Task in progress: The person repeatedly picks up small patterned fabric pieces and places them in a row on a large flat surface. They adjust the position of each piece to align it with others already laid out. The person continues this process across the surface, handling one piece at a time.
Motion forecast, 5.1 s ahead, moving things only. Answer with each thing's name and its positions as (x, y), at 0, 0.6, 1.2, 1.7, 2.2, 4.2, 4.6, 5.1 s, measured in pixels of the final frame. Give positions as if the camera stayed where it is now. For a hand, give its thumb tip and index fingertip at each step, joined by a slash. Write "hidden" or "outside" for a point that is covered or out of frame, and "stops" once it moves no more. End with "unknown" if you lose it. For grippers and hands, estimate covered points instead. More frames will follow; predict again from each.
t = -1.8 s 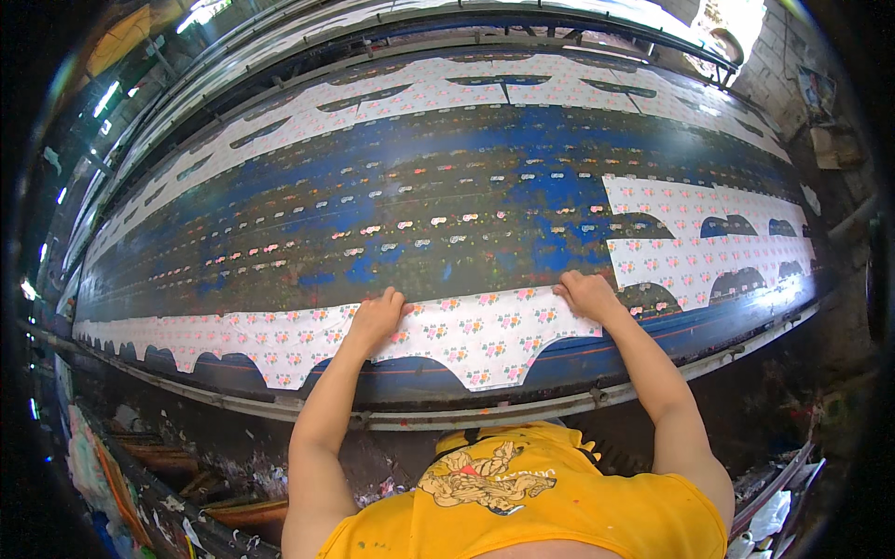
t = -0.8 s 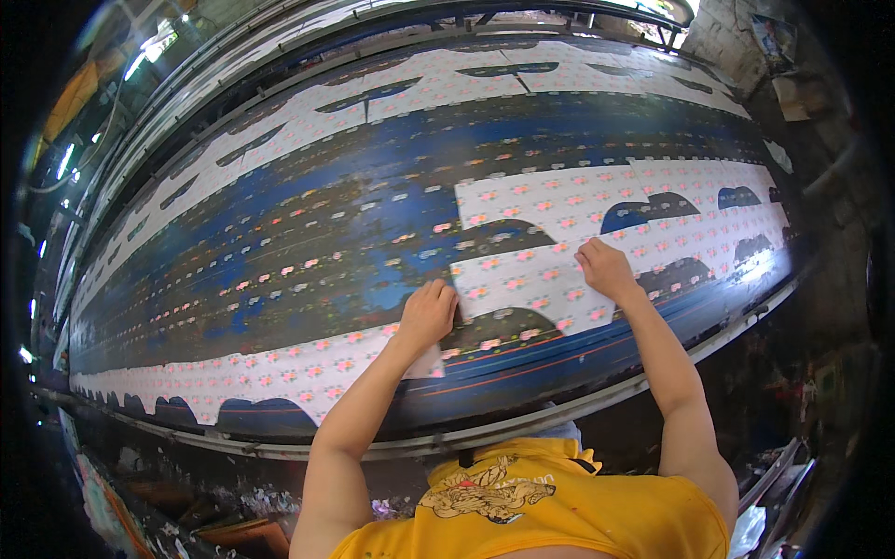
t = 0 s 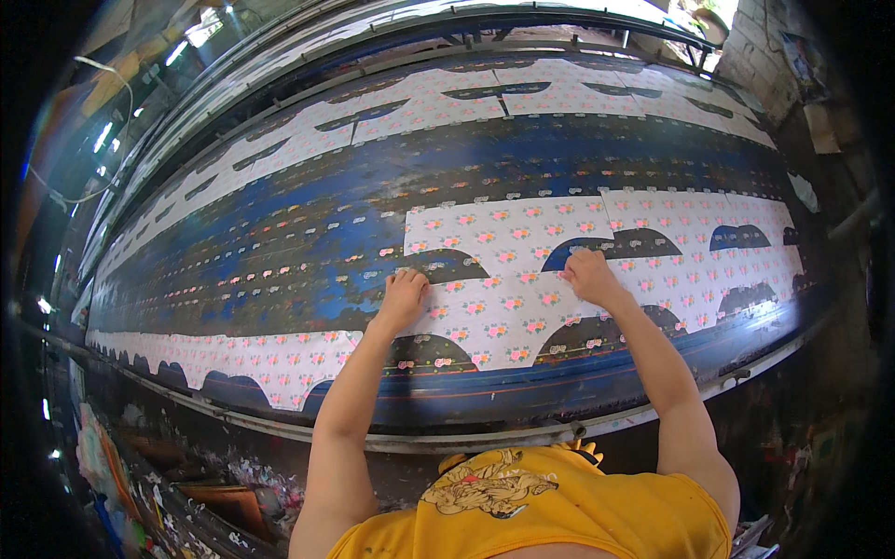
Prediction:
white floral fabric piece: (494, 314) (505, 319) (502, 238) (503, 239) (508, 242) (521, 353) stops
left hand: (424, 289)/(423, 287) (404, 289)/(400, 284) (433, 223)/(434, 217) (436, 219)/(434, 214) (430, 231)/(429, 227) (554, 308)/(550, 305) (616, 270)/(616, 262) (611, 266)/(611, 263)
right hand: (563, 275)/(573, 273) (600, 269)/(608, 263) (570, 205)/(575, 202) (568, 207)/(573, 203) (576, 215)/(583, 214) (674, 292)/(678, 292) (714, 257)/(715, 249) (709, 255)/(712, 252)

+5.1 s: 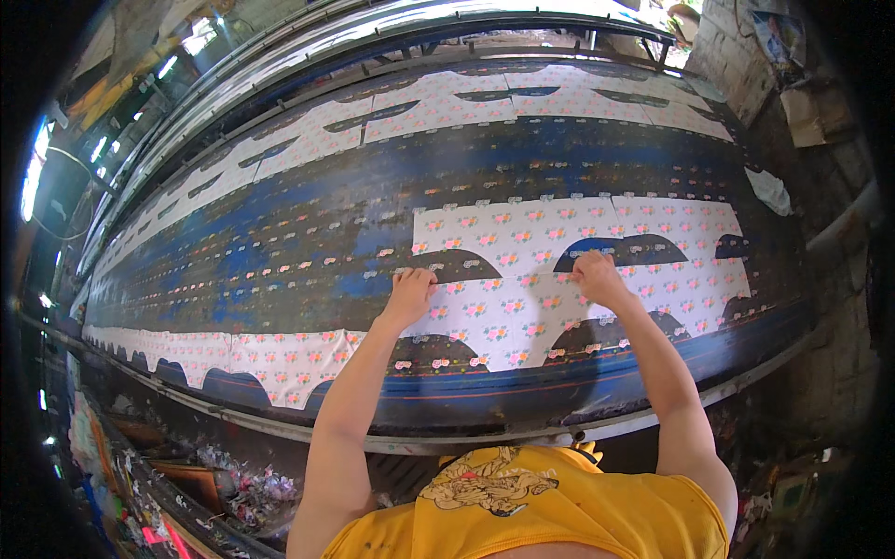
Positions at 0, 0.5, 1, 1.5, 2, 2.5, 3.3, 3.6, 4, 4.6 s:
white floral fabric piece: (503, 313) (516, 322) (517, 238) (516, 232) (519, 231) (513, 264) (480, 365) (501, 362) stops
white floral fabric piece: (517, 232) (517, 232) (518, 235) (518, 237) (518, 239) (512, 268) hidden hidden hidden hidden
left hand: (431, 290)/(431, 287) (414, 301)/(409, 300) (443, 225)/(437, 222) (446, 217)/(445, 215) (448, 216)/(446, 215) (409, 260)/(407, 255) (409, 326)/(398, 323) (424, 327)/(417, 322) (540, 316)/(535, 310) (615, 276)/(615, 270)
right hand: (575, 276)/(580, 272) (612, 286)/(615, 284) (586, 211)/(591, 209) (576, 209)/(580, 205) (578, 206)/(580, 204) (611, 247)/(614, 244) (574, 305)/(588, 303) (601, 316)/(613, 312) (662, 293)/(668, 289) (716, 264)/(717, 260)

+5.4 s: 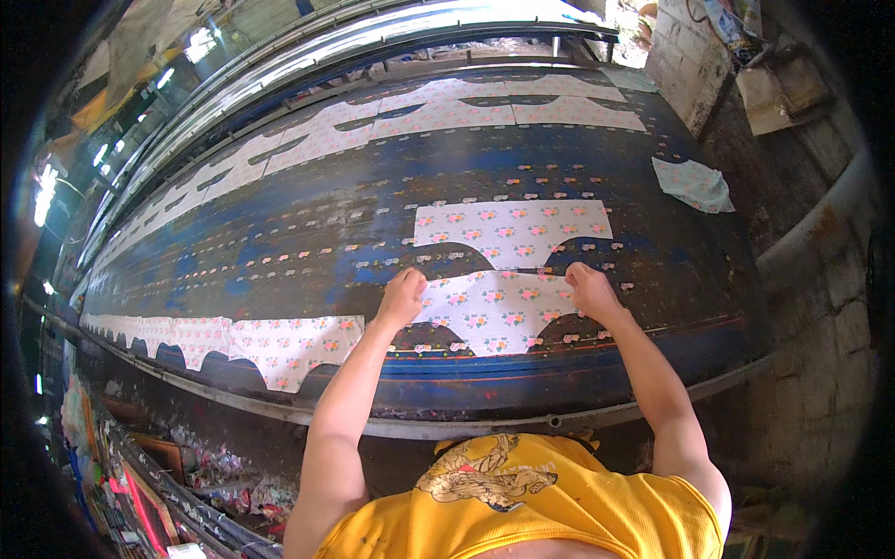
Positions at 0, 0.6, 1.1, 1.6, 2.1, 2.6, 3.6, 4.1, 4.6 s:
white floral fabric piece: (498, 309) (512, 265) (514, 232) (512, 233) (517, 222) (469, 307) (463, 344) (471, 341) (471, 341)
white floral fabric piece: (515, 228) (515, 228) (513, 234) (512, 240) (517, 235) (478, 311) hidden hidden hidden
left hand: (423, 285)/(421, 287) (433, 243)/(426, 243) (448, 213)/(441, 212) (443, 217)/(442, 213) (441, 220)/(439, 212) (369, 288)/(361, 286) (410, 329)/(406, 320) (433, 340)/(420, 310) (561, 353)/(555, 317)
right hand: (572, 284)/(575, 280) (594, 236)/(599, 233) (577, 209)/(581, 206) (574, 209)/(578, 208) (586, 208)/(589, 204) (604, 283)/(607, 282) (537, 330)/(541, 312) (552, 335)/(558, 303) (649, 343)/(667, 305)

